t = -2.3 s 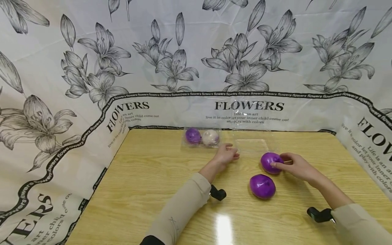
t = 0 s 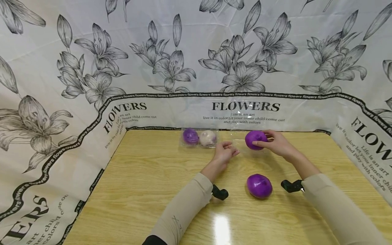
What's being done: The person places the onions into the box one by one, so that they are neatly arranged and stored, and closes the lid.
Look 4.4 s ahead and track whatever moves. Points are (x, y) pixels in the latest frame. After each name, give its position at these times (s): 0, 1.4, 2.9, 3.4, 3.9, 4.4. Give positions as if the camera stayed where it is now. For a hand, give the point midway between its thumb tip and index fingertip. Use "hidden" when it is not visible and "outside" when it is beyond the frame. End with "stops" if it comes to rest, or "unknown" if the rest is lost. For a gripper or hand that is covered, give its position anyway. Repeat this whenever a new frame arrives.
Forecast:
smaller purple onion: (256, 140) (243, 142) stops
right hand: (262, 137) (248, 139) (247, 141) (253, 140) (256, 141) (262, 145)

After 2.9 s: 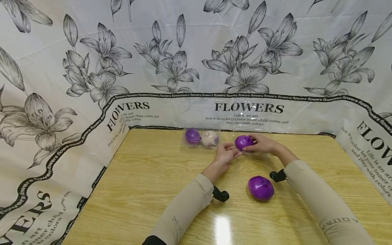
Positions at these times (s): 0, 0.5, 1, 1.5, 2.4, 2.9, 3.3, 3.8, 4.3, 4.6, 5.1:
larger purple onion: (261, 189) (261, 189) (261, 189) (261, 189) (261, 189) (261, 189) (260, 187) (260, 186) (267, 171) (271, 160) (271, 150)
right hand: (249, 143) (256, 141) (259, 143) (265, 146) (272, 162) (268, 177) (263, 181) (263, 180) (270, 167) (274, 156) (274, 145)

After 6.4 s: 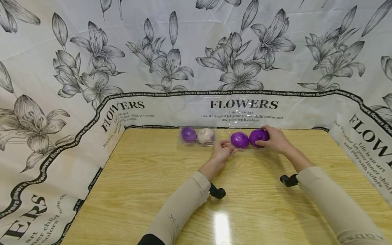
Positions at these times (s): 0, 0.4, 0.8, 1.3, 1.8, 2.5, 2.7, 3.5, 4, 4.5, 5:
right hand: (263, 135) (261, 137) (261, 137) (269, 121) (274, 109) (273, 106) (273, 105) (276, 109) (277, 114) (276, 122) (275, 131)

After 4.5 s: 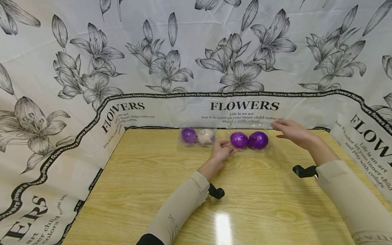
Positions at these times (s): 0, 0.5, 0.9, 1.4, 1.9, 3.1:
right hand: (276, 123) (275, 132) (276, 135) (276, 140) (276, 143) (276, 146)

